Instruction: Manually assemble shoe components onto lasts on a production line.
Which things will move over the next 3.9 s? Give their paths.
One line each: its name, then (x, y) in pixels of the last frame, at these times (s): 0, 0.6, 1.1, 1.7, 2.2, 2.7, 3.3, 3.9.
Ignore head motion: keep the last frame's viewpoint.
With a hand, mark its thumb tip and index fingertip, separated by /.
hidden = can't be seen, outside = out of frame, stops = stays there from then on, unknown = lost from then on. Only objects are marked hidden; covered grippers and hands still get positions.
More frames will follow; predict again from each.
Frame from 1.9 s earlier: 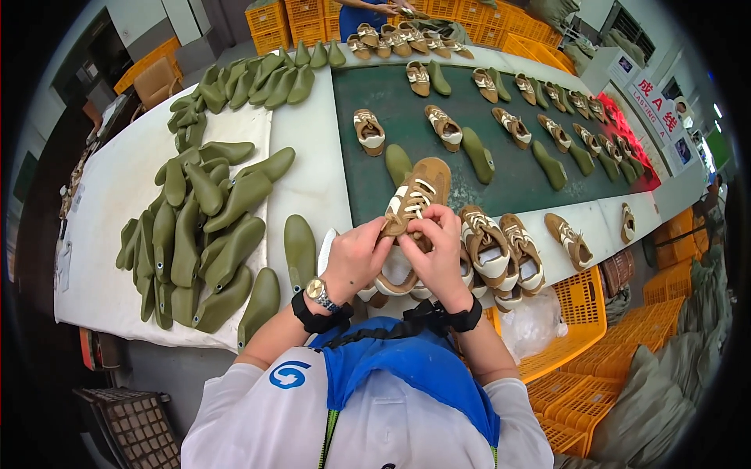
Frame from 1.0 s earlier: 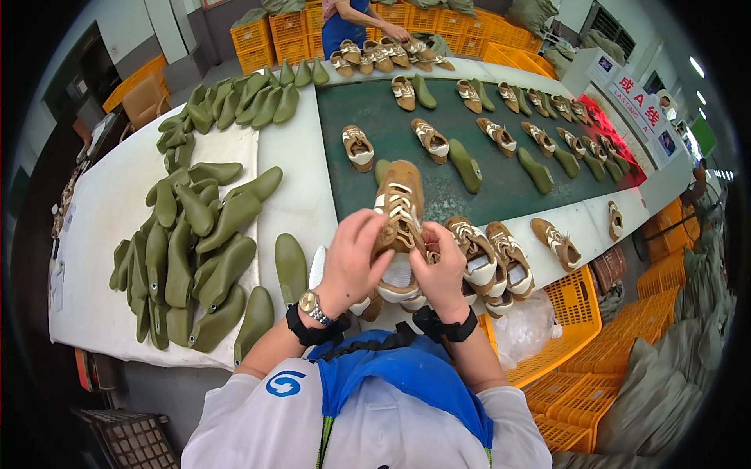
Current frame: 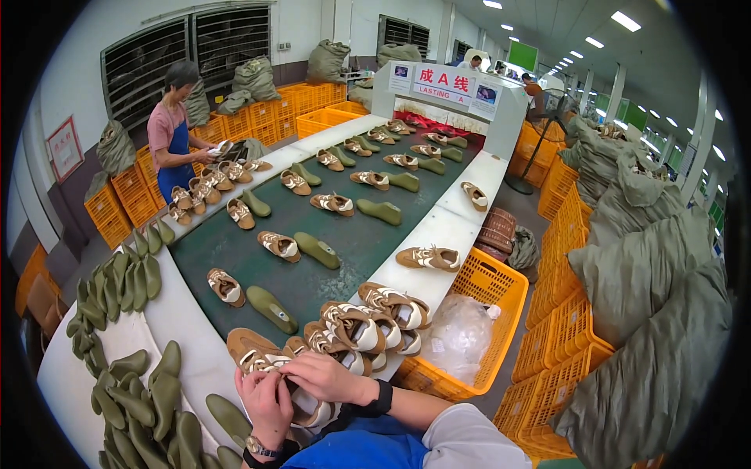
brown sneaker upper with white stripes: (270, 366) (279, 375) (279, 377) (282, 395) (290, 389) (298, 405) stops
green plastic shoe last: (229, 417) (229, 417) (229, 417) (229, 417) (234, 415) (219, 393) (244, 324) (238, 333)
green plastic shoe last: (230, 458) (230, 458) (230, 458) (230, 458) (230, 458) (230, 458) outside outside
left hand: (280, 382)/(278, 374) (290, 401)/(291, 396) (266, 399)/(259, 380) (258, 421)/(238, 407) (260, 431)/(233, 431) (241, 419)/(219, 404) (242, 459)/(221, 445) outside
right hand: (293, 377)/(285, 367) (296, 386)/(287, 373) (287, 388)/(279, 374) (289, 430)/(276, 417) (295, 425)/(290, 415) (251, 409)/(232, 376) (234, 332)/(243, 311) (246, 349)/(244, 324)

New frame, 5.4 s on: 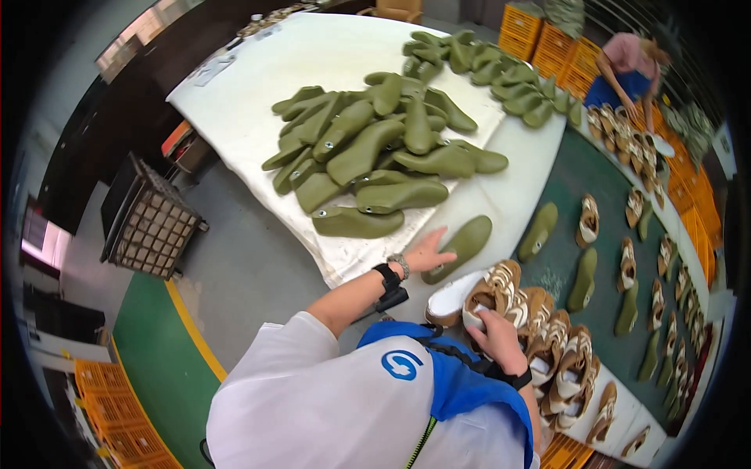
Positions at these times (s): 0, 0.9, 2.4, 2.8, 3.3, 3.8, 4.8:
brown sneaker upper with white stripes: (490, 295) (496, 276) (512, 369) (517, 361) (516, 359) (515, 337) (521, 315)
left hand: (453, 257)/(443, 228) (461, 275)/(461, 247) (522, 325)/(537, 321) (534, 315)/(549, 311) (550, 294)/(562, 292) (540, 261)/(550, 258) (515, 242)/(520, 241)
right hand: (470, 331)/(477, 315) (472, 315)/(480, 307) (485, 400)/(482, 400) (485, 392)/(487, 394) (482, 379)/(488, 378) (475, 364)/(490, 358) (485, 341)/(493, 344)

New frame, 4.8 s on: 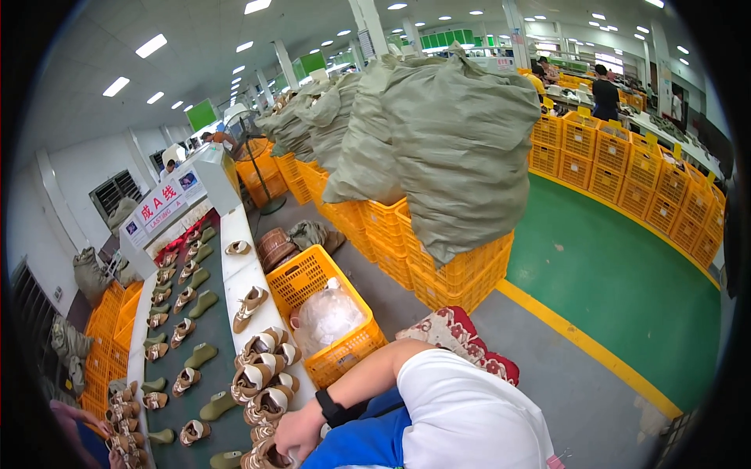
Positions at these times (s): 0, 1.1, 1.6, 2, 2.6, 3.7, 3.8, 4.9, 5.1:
brown sneaker upper with white stripes: (270, 455) (231, 286) (266, 455) (231, 459) outside outside stops
right hand: (298, 459)/(296, 452) (266, 320)/(255, 320) (244, 414)/(244, 420) (220, 436)/(214, 443) outside (292, 464)/outside (300, 467)/outside outside outside

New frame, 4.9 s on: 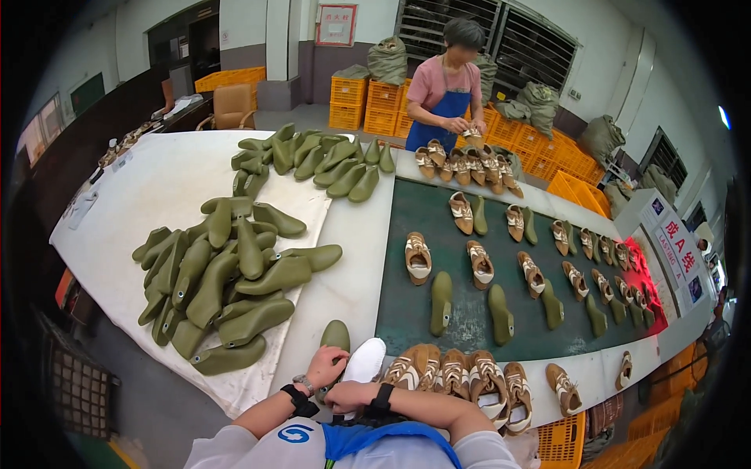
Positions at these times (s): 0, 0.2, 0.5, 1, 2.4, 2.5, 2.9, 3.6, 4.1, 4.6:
brown sneaker upper with white stripes: (363, 367) (361, 369) (356, 373) (356, 374) (367, 309) (395, 327) (396, 355) (422, 357) (410, 366) (412, 371)
left hand: (345, 360)/(347, 357) (342, 361)/(344, 359) (339, 354)/(342, 352) (337, 355)/(340, 351) (361, 333)/(355, 291) (384, 346)/(381, 311) (385, 364)/(385, 350) (406, 372)/(415, 357) (395, 374)/(399, 356) (393, 360)/(399, 345)
right hand: (335, 411)/(333, 407) (334, 414)/(333, 409) (357, 408)/(347, 386) (366, 406)/(346, 379) (393, 376)/(405, 344) (398, 375)/(411, 347) (395, 373)/(404, 355) (433, 382)/(439, 371) (421, 388)/(415, 376) (424, 388)/(424, 376)

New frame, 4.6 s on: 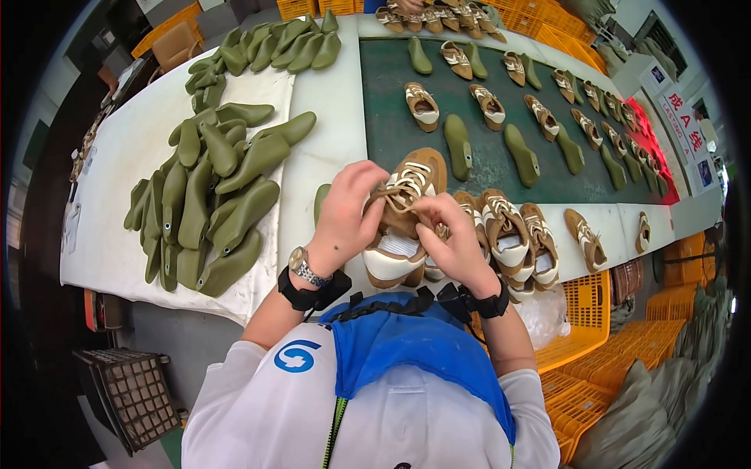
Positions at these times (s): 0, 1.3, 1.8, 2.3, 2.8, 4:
green plastic shoe last: (323, 204) (323, 204) (330, 212) (382, 145) (399, 151) (399, 151)
brown sneaker upper with white stripes: (405, 211) (349, 193) (399, 182) (413, 205) (410, 189) (398, 224)
green plastic shoe last: (225, 213) (225, 213) (225, 213) (225, 213) (225, 213) (254, 167)
left hand: (377, 198)/(377, 177) (336, 203)/(337, 180) (342, 251)/(331, 220) (393, 175)/(393, 157) (348, 181)/(348, 164) (269, 160)/(261, 150)
right hand: (423, 228)/(417, 212) (352, 256)/(350, 237) (401, 208)/(408, 192) (416, 248)/(424, 230) (416, 239)/(424, 221) (404, 261)/(412, 241)

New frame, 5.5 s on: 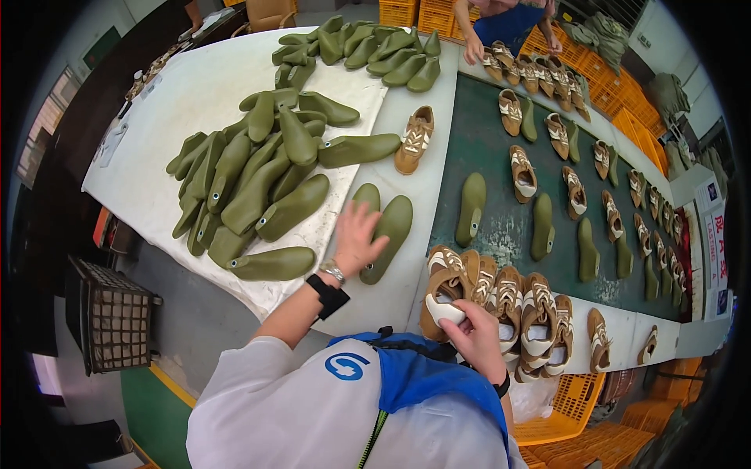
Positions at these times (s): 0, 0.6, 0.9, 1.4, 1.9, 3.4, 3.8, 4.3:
brown sneaker upper with white stripes: (446, 290) (438, 271) (447, 269) (438, 270) (457, 273) (445, 280) (467, 186) (449, 155)
green plastic shoe last: (364, 213) (371, 236) stops
green plastic shoe last: (358, 149) (358, 147) (361, 152) (345, 222) stops
left hand: (379, 240)/(373, 216) (349, 174)/(347, 152) (352, 160)/(342, 150) (347, 234)/(329, 234) unknown
right hand: (441, 322)/(452, 305) (432, 308)/(441, 292) (438, 306)/(448, 292) (432, 308)/(441, 292) (446, 300)/(460, 290) (438, 304)/(453, 293) (460, 198)/(468, 191) (472, 187)/(475, 177)

